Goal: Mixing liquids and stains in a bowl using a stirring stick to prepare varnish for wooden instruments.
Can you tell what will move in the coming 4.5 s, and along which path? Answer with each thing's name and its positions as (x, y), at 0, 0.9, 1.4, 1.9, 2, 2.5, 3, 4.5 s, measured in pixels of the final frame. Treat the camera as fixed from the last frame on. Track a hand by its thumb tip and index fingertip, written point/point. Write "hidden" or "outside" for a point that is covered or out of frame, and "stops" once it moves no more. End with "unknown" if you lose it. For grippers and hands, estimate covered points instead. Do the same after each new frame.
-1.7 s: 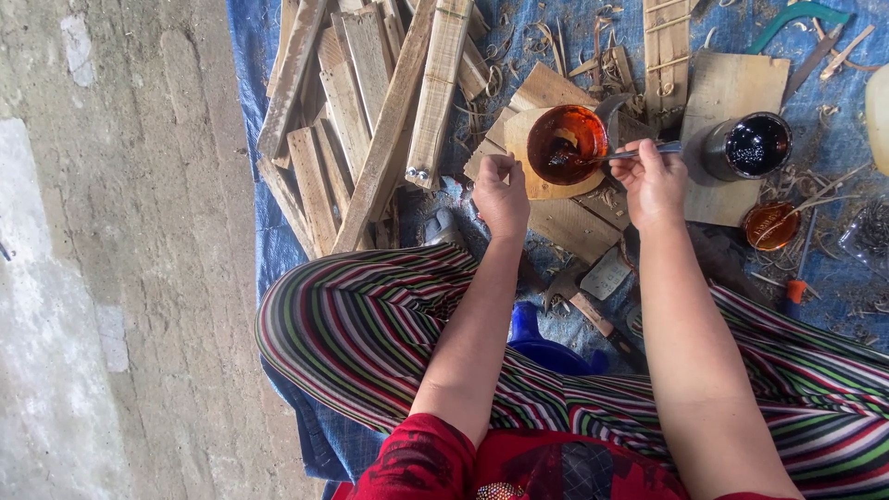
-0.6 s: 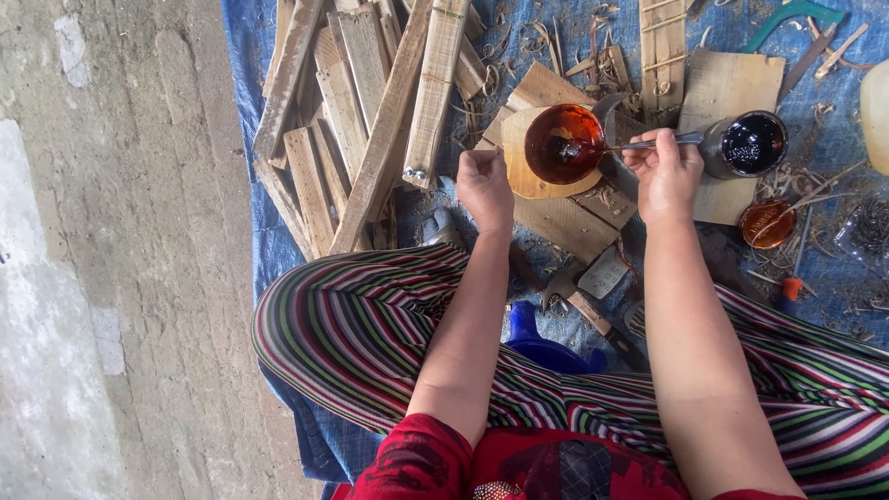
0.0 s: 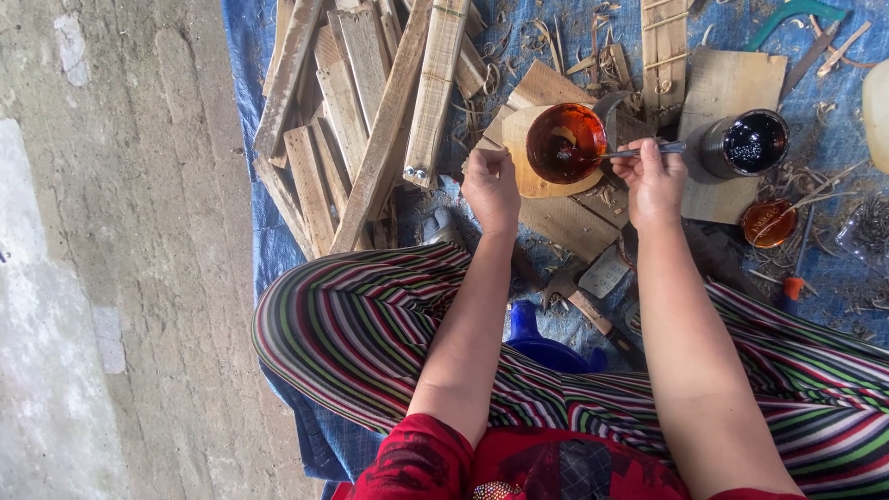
metal stirring spoon: (625, 154) (625, 146) (620, 151) (636, 138) (629, 145) (635, 139) (635, 139) (601, 145)
jar of dark stain: (747, 143) (747, 143) (747, 143) (747, 143) (747, 143) (747, 143) (768, 132) (488, 116)
left hand: (504, 155)/(502, 155) (465, 110)/(466, 112) outside (353, 153)/(329, 65) (471, 270)/(485, 222) (524, 299)/(549, 257) (524, 273)/(547, 217) (449, 121)/(472, 103)
right hand: (652, 139)/(635, 144) (656, 128)/(638, 135) (645, 134)/(637, 132) (663, 132)/(649, 130) (659, 133)/(646, 129) (771, 166)/(760, 178) (772, 161)/(779, 164) (623, 142)/(612, 136)

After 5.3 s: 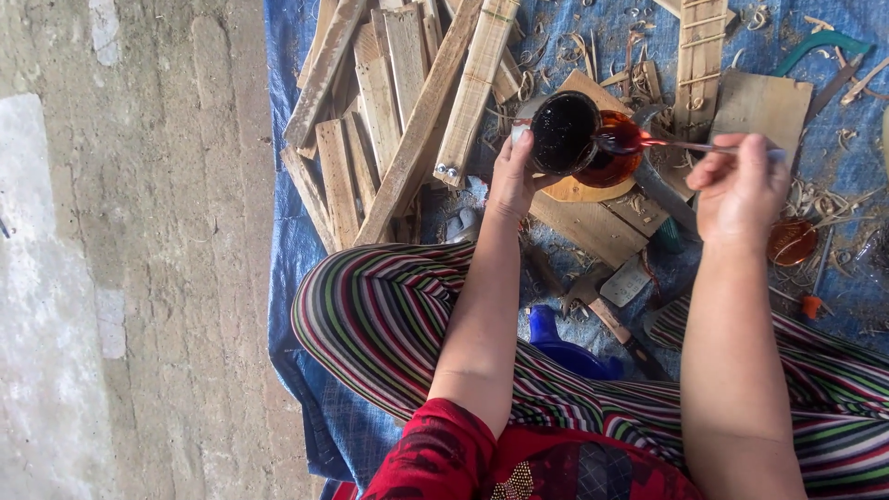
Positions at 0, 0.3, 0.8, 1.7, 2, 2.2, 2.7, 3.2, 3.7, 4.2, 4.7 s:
metal stirring spoon: (683, 144) (646, 139) (627, 151) (625, 164) (630, 152) (647, 147) (665, 136) (697, 128) (650, 162) (645, 153) (650, 170)
jar of dark stain: (561, 133) (572, 134) (573, 133) (580, 139) (568, 135) (572, 138) (580, 143) (550, 136) (536, 132) (533, 130) (524, 133)
left hand: (530, 133)/(536, 125) (528, 124)/(555, 125) (536, 118)/(548, 133) (542, 120)/(561, 134) (524, 117)/(553, 133) (530, 119)/(562, 137) (543, 130)/(562, 134) (517, 129)/(530, 131) (498, 121)/(516, 128) (494, 127)/(508, 125) (488, 132)/(503, 132)
right hand: (750, 135)/(721, 145) (673, 150)/(658, 143) (653, 158)/(636, 148) (656, 158)/(637, 157) (674, 152)/(651, 149) (688, 147)/(666, 143) (708, 141)/(685, 136) (751, 138)/(729, 133) (674, 160)/(659, 161) (658, 165)/(652, 159) (681, 162)/(664, 165)

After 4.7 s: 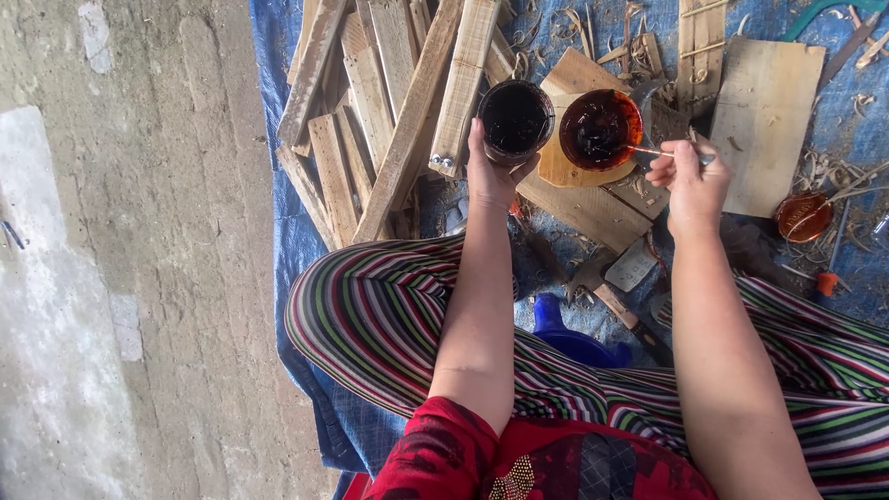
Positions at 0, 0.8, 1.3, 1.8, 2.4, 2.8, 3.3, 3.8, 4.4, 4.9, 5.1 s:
metal stirring spoon: (650, 151) (631, 141) (641, 140) (652, 134) (634, 131) (645, 134) (644, 117) (651, 125) (667, 121) (650, 118) (650, 122)
left hand: (477, 122)/(495, 120) (478, 127)/(501, 125) (474, 131)/(497, 129) (473, 135)/(495, 136) (474, 138)/(494, 139) (477, 136)/(497, 138) (476, 135)/(500, 130) (480, 139)/(502, 128) stops
right hand: (682, 142)/(664, 146) (638, 157)/(635, 149) (664, 147)/(652, 145) (683, 140)/(669, 140) (647, 143)/(640, 144) (665, 144)/(654, 145) (665, 125)/(653, 125) (691, 114)/(670, 123) (708, 107)/(681, 117) (684, 110)/(666, 124) (681, 116)/(664, 126)

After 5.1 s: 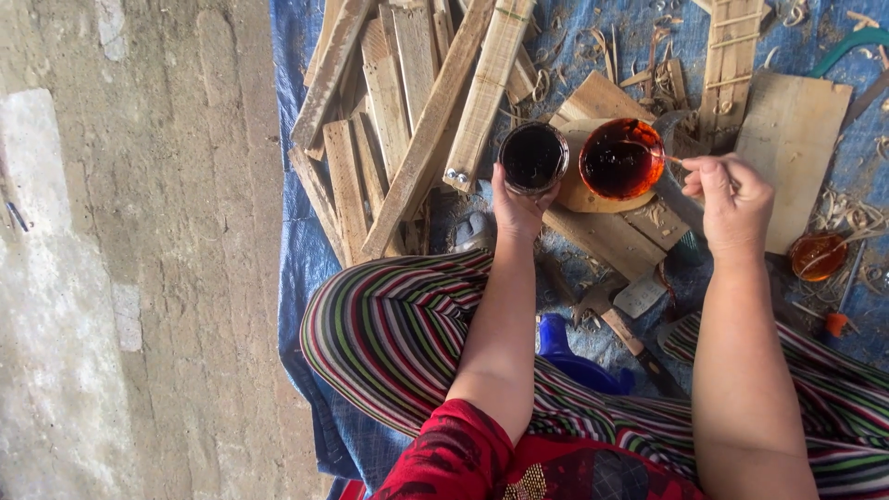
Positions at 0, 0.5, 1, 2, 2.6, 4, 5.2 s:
metal stirring spoon: (674, 160) (684, 176) (679, 151) (700, 163) (672, 168) (680, 178) (675, 159)
right hand: (707, 158)/(688, 165) (741, 158)/(702, 171) (701, 161)/(693, 158) (748, 154)/(721, 161) (693, 170)/(684, 171) (723, 157)/(694, 173) (697, 160)/(688, 163)

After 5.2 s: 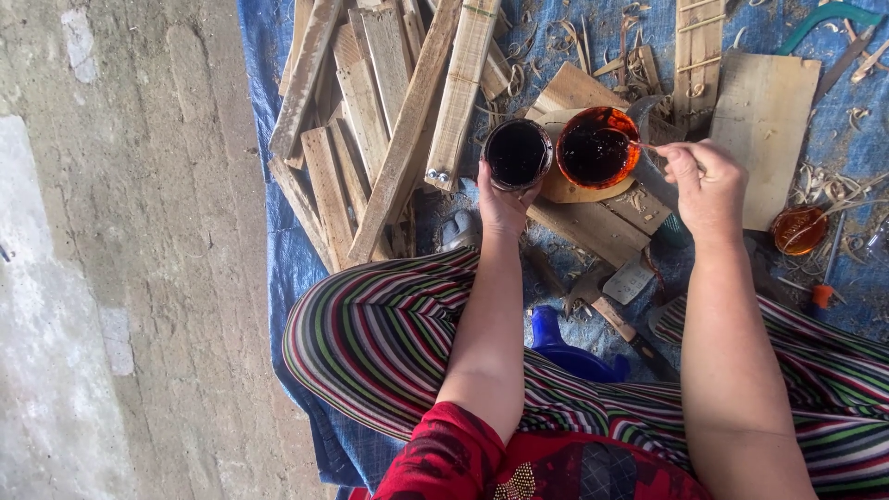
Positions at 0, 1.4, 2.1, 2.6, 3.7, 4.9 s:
metal stirring spoon: (649, 147) (645, 154) (666, 155) (626, 145) (615, 147) (651, 177)
jar of dark stain: (517, 154) (520, 153) (511, 141) (537, 133) (538, 132) (538, 109)
left hand: (482, 163)/(499, 152) (484, 162)/(500, 153) (480, 154)/(488, 135) (498, 132)/(513, 123) (497, 129)/(512, 122) (496, 110)/(504, 98)
right hand: (670, 147)/(662, 150) (655, 146)/(659, 157) (703, 135)/(683, 151) (666, 139)/(650, 142) (663, 135)/(642, 143) (667, 182)/(656, 180)

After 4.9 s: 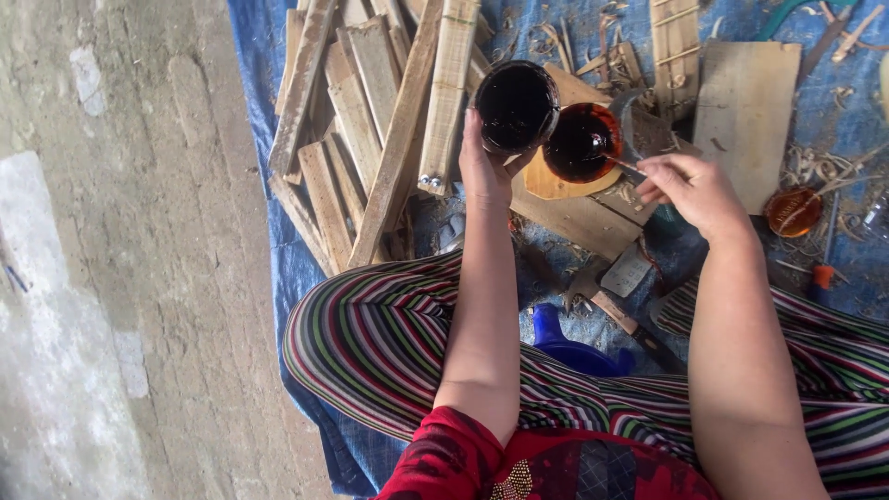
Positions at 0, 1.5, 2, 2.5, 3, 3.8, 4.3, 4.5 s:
metal stirring spoon: (628, 165) (654, 172) stops
jar of dark stain: (515, 108) (561, 38) (564, 38) (555, 38) (559, 41) (565, 43) (569, 41) (572, 36)
orange-stained round lid: (793, 212) (793, 212) (793, 212) (793, 212) (793, 212) (793, 212) (815, 230) (829, 217)
left hand: (473, 112)/(484, 102) (514, 58)/(538, 47) (517, 59)/(540, 41) (510, 60)/(535, 46) (516, 62)/(541, 45) (523, 62)/(545, 48) (526, 63)/(550, 46) (527, 63)/(552, 42)
right hand: (648, 171)/(638, 170) (811, 212)/(803, 194) outside (795, 196)/(797, 205) (815, 210)/(813, 188) (829, 197)/(800, 191) (823, 218)/(814, 221) (841, 219)/(852, 229)

